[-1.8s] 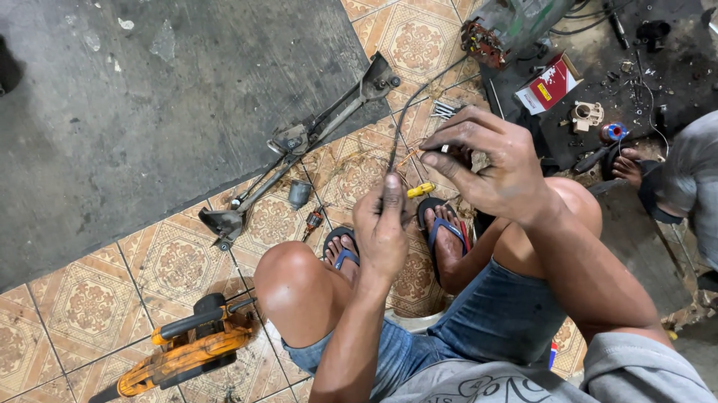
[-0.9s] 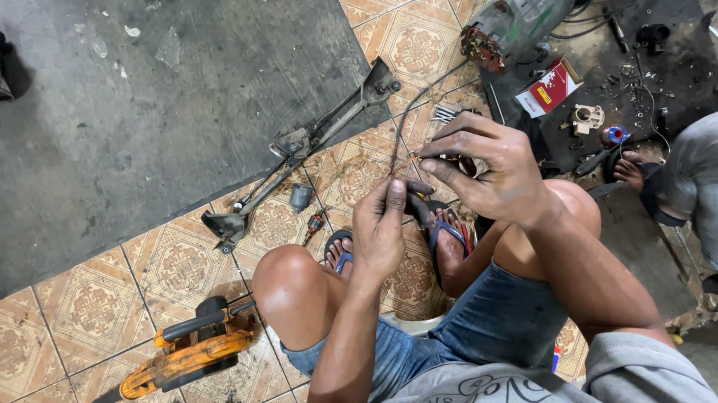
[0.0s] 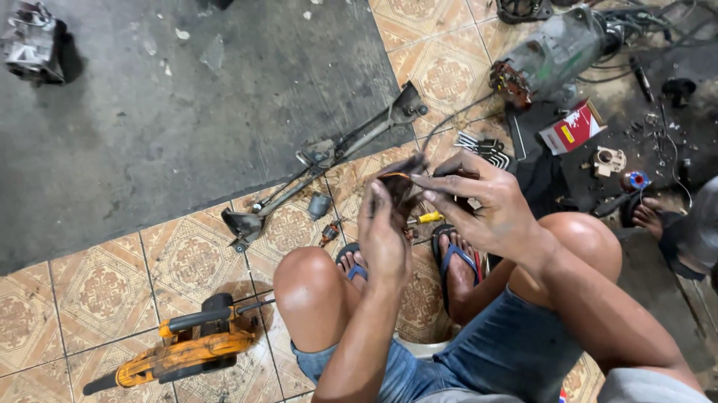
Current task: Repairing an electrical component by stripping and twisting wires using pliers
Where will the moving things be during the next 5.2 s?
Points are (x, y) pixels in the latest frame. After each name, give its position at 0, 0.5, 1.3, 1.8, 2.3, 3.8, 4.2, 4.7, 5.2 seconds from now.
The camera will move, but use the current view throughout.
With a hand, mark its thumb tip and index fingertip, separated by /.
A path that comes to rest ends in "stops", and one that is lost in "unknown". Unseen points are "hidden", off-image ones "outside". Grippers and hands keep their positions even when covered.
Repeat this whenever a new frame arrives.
bundle of thin copper wire: (399, 175) (402, 202) (383, 202) (391, 210) (382, 217) (383, 215) (387, 213) (387, 211) (396, 196)
left hand: (371, 193)/(388, 179) (386, 181)/(407, 173) (374, 207)/(379, 192) (362, 182)/(393, 188) (346, 190)/(377, 195) (338, 192)/(377, 201) (369, 194)/(386, 194) (367, 196)/(393, 194) (417, 198)/(414, 181)
right hand: (427, 194)/(418, 188) (411, 206)/(404, 203) (413, 225)/(391, 207) (410, 223)/(398, 214) (403, 227)/(393, 215) (403, 232)/(395, 226) (405, 227)/(397, 220) (409, 225)/(408, 218) (431, 212)/(424, 208)

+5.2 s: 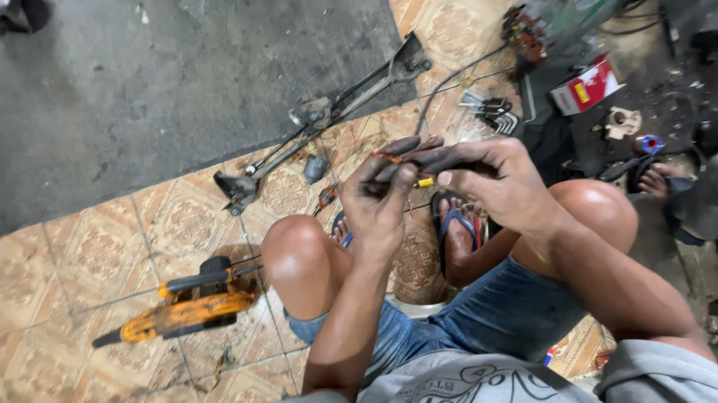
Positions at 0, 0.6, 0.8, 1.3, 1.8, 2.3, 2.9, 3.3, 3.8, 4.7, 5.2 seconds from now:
bundle of thin copper wire: (395, 159) (382, 163) (397, 160) (410, 172) (413, 178) (409, 173) (399, 170) (410, 160) (407, 161) (410, 188) (396, 174)
left hand: (418, 162)/(415, 142) (409, 163)/(410, 155) (433, 164)/(418, 137) (430, 175)/(421, 169) (424, 176)/(417, 175) (428, 175)/(414, 168) (416, 173)/(405, 169) (410, 169)/(411, 149) (391, 153)/(395, 133) (366, 167)/(385, 174) (386, 145)/(399, 140)
right hand: (433, 178)/(426, 173) (426, 175)/(426, 172) (439, 171)/(433, 170) (451, 177)/(443, 166) (452, 183)/(466, 176) (443, 177)/(452, 170) (438, 183)/(454, 184) (446, 174)/(464, 178) (437, 183)/(451, 190) (434, 200)/(449, 203) (426, 190)/(437, 204)

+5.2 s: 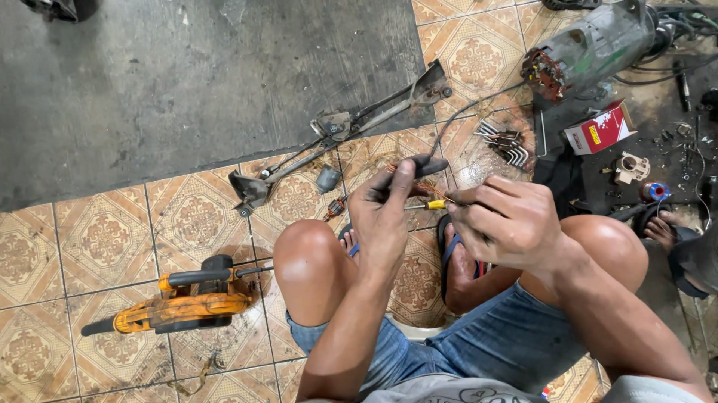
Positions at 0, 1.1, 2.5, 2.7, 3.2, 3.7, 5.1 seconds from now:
bundle of thin copper wire: (422, 188) (426, 196) (405, 176) (409, 176) (417, 201) (404, 199) (399, 203)
left hand: (416, 160)/(428, 157) (409, 165)/(429, 174) (374, 163)/(396, 158) (379, 166)/(399, 162) (366, 167)/(389, 162) (351, 167)/(376, 164) (314, 181)/(338, 175)
right hand: (450, 207)/(459, 221) (451, 214)/(463, 224) (428, 208)/(437, 185) (427, 199)/(433, 182) (429, 210)/(431, 187) (434, 210)/(426, 209) (406, 226)/(400, 219)

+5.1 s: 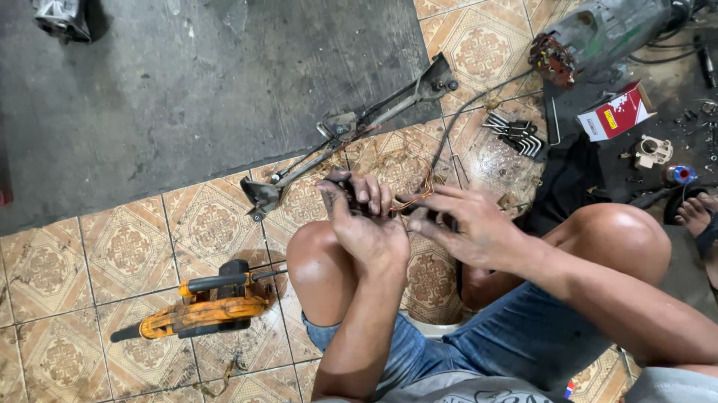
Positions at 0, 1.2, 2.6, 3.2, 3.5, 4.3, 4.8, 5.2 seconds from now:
bundle of thin copper wire: (406, 201) (421, 189) (429, 180) (428, 181) (433, 177) (409, 187) (405, 183) (408, 199)
left hand: (321, 184)/(344, 177) (369, 158)/(395, 161) (366, 163)/(391, 159) (400, 153)/(421, 143) (410, 162)/(427, 155) (381, 153)/(404, 149) (379, 156)/(406, 157) (358, 163)/(382, 160)
right hand: (414, 224)/(409, 217) (436, 186)/(421, 173) (440, 188)/(439, 135) (449, 187)/(443, 141) (449, 188)/(441, 151) (425, 205)/(426, 151) (423, 201)/(420, 191) (423, 208)/(421, 203)

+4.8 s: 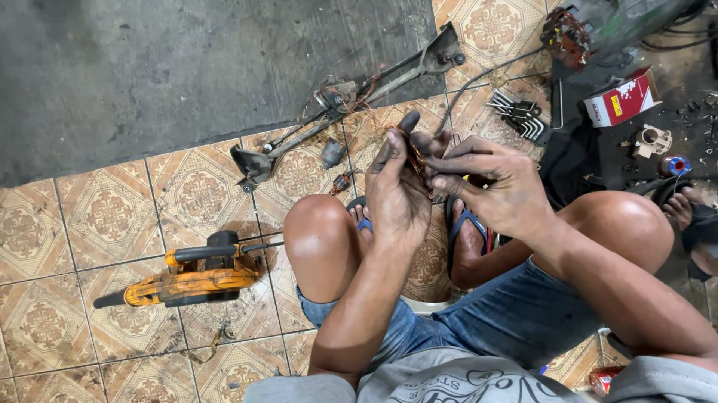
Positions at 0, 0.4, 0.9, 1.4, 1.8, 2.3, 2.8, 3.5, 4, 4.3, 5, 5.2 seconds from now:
bundle of thin copper wire: (415, 159) (418, 176) (389, 142) (388, 134) (388, 132) (416, 140) (417, 139) (425, 138) (490, 148) (499, 154) (481, 150) (489, 161)
left hand: (389, 128)/(418, 131) (366, 135)/(393, 132) (386, 140)/(415, 153) (384, 139)/(412, 149) (388, 143)/(410, 166) (423, 143)/(434, 173) (427, 145)/(439, 174) (439, 136)/(459, 167) (474, 164)/(465, 205) (480, 182)/(495, 192) (465, 152)/(474, 144) (486, 175)/(493, 179)
right hand: (432, 179)/(431, 168) (433, 187)/(431, 181) (432, 192)/(437, 190) (429, 188)/(441, 186) (427, 209)/(430, 184) (438, 208)/(427, 167) (436, 207)/(431, 176) (445, 209)/(425, 150) (476, 184)/(454, 162) (479, 188)/(467, 177) (487, 152)/(488, 148) (504, 156)/(521, 94)

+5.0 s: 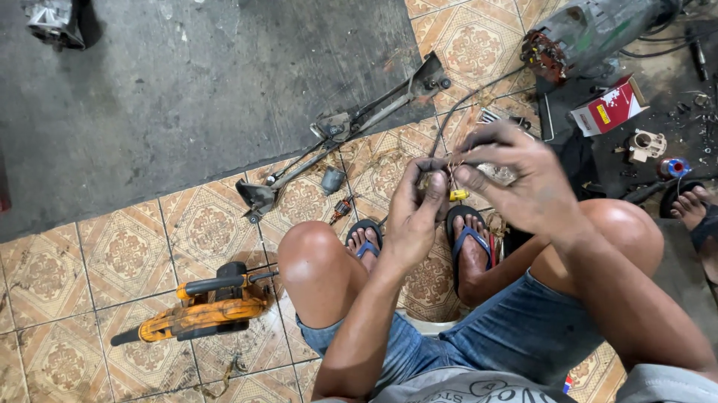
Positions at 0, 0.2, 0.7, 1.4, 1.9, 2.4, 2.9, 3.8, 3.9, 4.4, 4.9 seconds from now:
bundle of thin copper wire: (452, 170) (462, 180) (444, 167) (458, 177) (427, 175) (409, 172) (399, 188) (408, 196) (407, 196) (413, 186) (404, 181)
left hand: (437, 173)/(447, 164) (458, 193)/(470, 196) (450, 187)/(457, 167) (450, 194)/(458, 191) (416, 176)/(434, 180) (392, 163)/(415, 158) (375, 161)/(394, 163) (386, 172)/(406, 187) (382, 169)/(407, 184) (387, 159)/(409, 173) (393, 180)/(418, 166)
right hand: (458, 172)/(457, 168) (469, 175)/(477, 119) (453, 186)/(440, 173) (460, 176)/(472, 166) (450, 185)/(438, 180) (431, 188)/(422, 181) (417, 196)/(408, 193) (414, 204)/(412, 192) (418, 204)/(413, 195) (429, 198)/(424, 209) (443, 208)/(454, 238)

